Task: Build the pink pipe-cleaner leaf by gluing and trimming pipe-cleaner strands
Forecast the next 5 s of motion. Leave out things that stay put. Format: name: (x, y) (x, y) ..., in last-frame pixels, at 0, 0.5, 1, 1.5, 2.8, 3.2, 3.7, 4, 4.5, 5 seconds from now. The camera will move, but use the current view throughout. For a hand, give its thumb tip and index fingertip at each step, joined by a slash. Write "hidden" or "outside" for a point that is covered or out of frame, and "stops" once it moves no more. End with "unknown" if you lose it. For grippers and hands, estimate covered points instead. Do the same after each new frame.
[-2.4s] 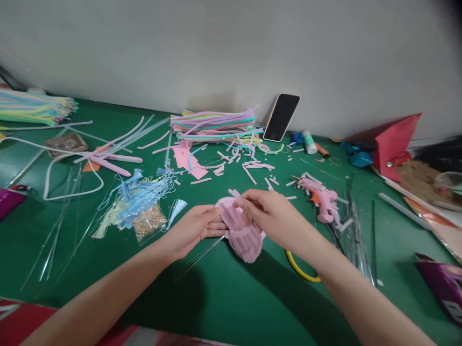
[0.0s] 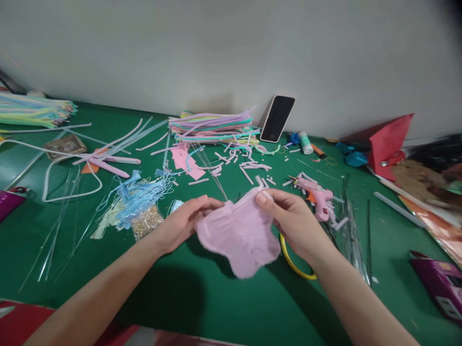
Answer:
pink pipe-cleaner leaf with wire stem: (240, 236) (235, 257) (238, 266) (238, 259) (238, 245) (238, 245) (235, 245) (235, 248) (249, 240) (250, 243)
left hand: (213, 199)/(225, 210) (232, 228)/(229, 232) (235, 228)/(234, 232) (240, 225)/(231, 227) (243, 220)/(235, 223) (245, 221)/(235, 224) (241, 221)/(234, 223) (244, 222)/(236, 224) (235, 213)/(229, 219) (232, 207)/(229, 214)
right hand: (254, 198)/(250, 206) (244, 216)/(241, 218) (239, 229)/(238, 225) (242, 222)/(246, 225) (268, 207)/(264, 218) (266, 206)/(262, 213) (255, 214)/(263, 212) (251, 210)/(253, 206) (265, 208)/(269, 208) (263, 211)/(272, 210)

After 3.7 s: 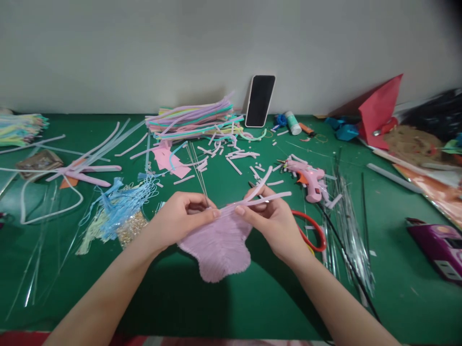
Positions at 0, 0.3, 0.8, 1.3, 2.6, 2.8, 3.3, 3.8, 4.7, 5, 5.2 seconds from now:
pink pipe-cleaner leaf with wire stem: (219, 243) (219, 246) (234, 235) (235, 238) (234, 255) (235, 262) (239, 252) (240, 251) (242, 243) stops
left hand: (223, 217)/(217, 219) (227, 217)/(220, 220) (216, 209)/(214, 215) (212, 204)/(213, 210) (225, 232)/(223, 232) (227, 235)/(223, 237) (226, 221)/(222, 221) (227, 221)/(220, 226) (214, 214)/(210, 219) (211, 212)/(210, 216) (203, 204)/(197, 212)
right hand: (236, 208)/(246, 203) (232, 203)/(236, 199) (247, 199)/(253, 198) (246, 203)/(257, 200) (235, 231)/(230, 220) (232, 236)/(229, 228) (233, 229)/(236, 222) (233, 226)/(237, 221) (237, 217)/(242, 216) (238, 216)/(243, 216) (240, 211)/(245, 214)

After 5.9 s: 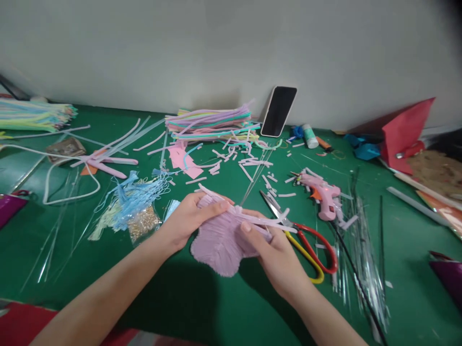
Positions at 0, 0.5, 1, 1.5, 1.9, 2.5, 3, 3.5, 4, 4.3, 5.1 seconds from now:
pink pipe-cleaner leaf with wire stem: (225, 237) (223, 252) (225, 258) (226, 263) (227, 266) (225, 266) (224, 239) (242, 199) (246, 195) (249, 197) (255, 198)
pink hot glue gun: (324, 193) (324, 193) (324, 193) (324, 193) (324, 193) (324, 193) (324, 193) (340, 186) (432, 190) (349, 210) (340, 214)
left hand: (231, 204)/(230, 206) (237, 218)/(234, 220) (240, 226)/(235, 227) (243, 232)/(239, 231) (240, 231)/(240, 231) (245, 225)/(237, 230) (248, 208)/(239, 218) (268, 177)/(257, 187) (274, 162)/(262, 174) (276, 164)/(264, 175) (282, 168)/(273, 178)
right hand: (242, 223)/(234, 215) (278, 285)/(276, 299) (247, 223)/(245, 234) (243, 234)/(246, 237) (244, 231)/(248, 235) (249, 219)/(249, 229) (324, 199)/(339, 209) (345, 195)/(349, 199) (362, 201)/(391, 215) (305, 215)/(332, 235) (308, 222)/(329, 239)

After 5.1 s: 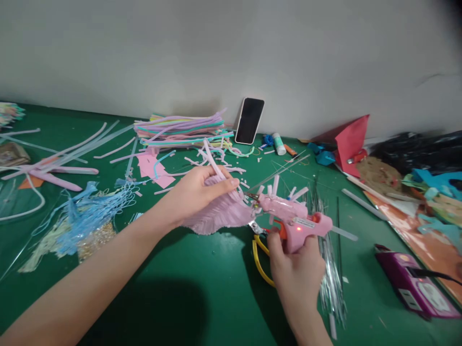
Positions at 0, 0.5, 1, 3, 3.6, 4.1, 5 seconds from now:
pink pipe-cleaner leaf with wire stem: (218, 210) (217, 211) (217, 211) (217, 213) (226, 218) (241, 219) (236, 222)
pink hot glue gun: (296, 221) (295, 221) (295, 220) (307, 211) (312, 220) stops
left hand: (242, 179)/(236, 188) (242, 180)/(235, 189) (241, 179)/(235, 187) (243, 178)/(237, 189) (251, 188)/(244, 196) (262, 199)/(258, 210) (254, 200)/(252, 209)
right hand: (273, 230)/(291, 246) (272, 229)/(290, 245) (273, 228)/(288, 241) (290, 223)/(293, 236) (277, 215)/(275, 209) (260, 218)/(265, 219) (258, 218)/(260, 221)

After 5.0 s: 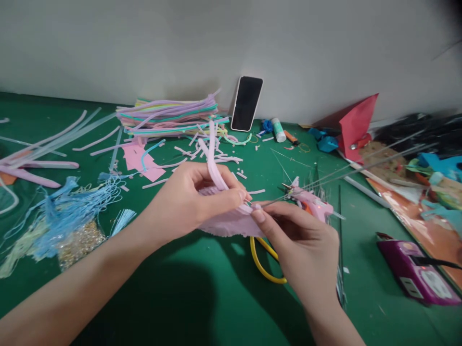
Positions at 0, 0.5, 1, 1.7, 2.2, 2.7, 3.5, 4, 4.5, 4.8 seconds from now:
pink pipe-cleaner leaf with wire stem: (227, 219) (226, 213) (228, 194) (230, 180) (237, 176) (233, 178) (239, 184) (241, 188) (245, 184) (252, 183)
left hand: (248, 194)/(246, 204) (250, 196)/(248, 207) (204, 193)/(224, 198) (209, 214)/(218, 195) (216, 226)/(213, 237) (217, 229)/(211, 240) (221, 228)/(220, 229) (225, 232)/(220, 235) (210, 210)/(210, 226) (211, 213)/(206, 225)
right hand: (254, 214)/(256, 217) (250, 216)/(249, 219) (243, 226)/(222, 226) (224, 229)/(221, 229) (227, 226)/(228, 231) (225, 227)/(225, 229) (229, 224)/(226, 237) (227, 229)/(229, 223) (228, 229)/(229, 228) (232, 229)/(231, 223)

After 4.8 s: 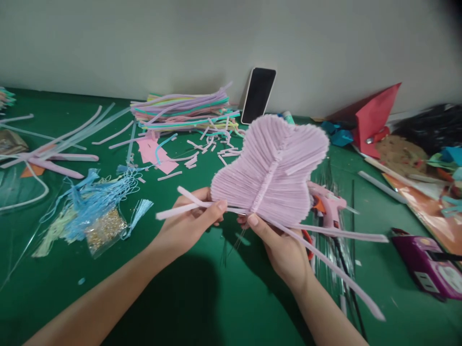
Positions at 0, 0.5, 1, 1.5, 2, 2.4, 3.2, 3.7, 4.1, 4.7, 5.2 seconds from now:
pink pipe-cleaner leaf with wire stem: (269, 173) (266, 176) (270, 174) (273, 173) (277, 175) (268, 179) (267, 176) (268, 178) (265, 180) (269, 182) (272, 181)
left hand: (229, 201)/(223, 213) (234, 203)/(218, 204) (223, 196)/(217, 207) (219, 195)/(219, 202) (222, 194)/(223, 197) (234, 203)/(228, 202) (240, 209)/(236, 210) (239, 208)/(237, 209) (236, 208)/(236, 212) (234, 203)/(227, 216) (231, 205)/(219, 212)
right hand: (247, 218)/(246, 212) (258, 209)/(256, 213) (257, 208)/(253, 211) (258, 208)/(253, 211) (265, 207)/(257, 208) (256, 211)/(254, 213) (250, 214)/(246, 220) (249, 213)/(247, 213) (247, 214)/(243, 214) (245, 212)/(245, 215) (249, 210)/(247, 215)

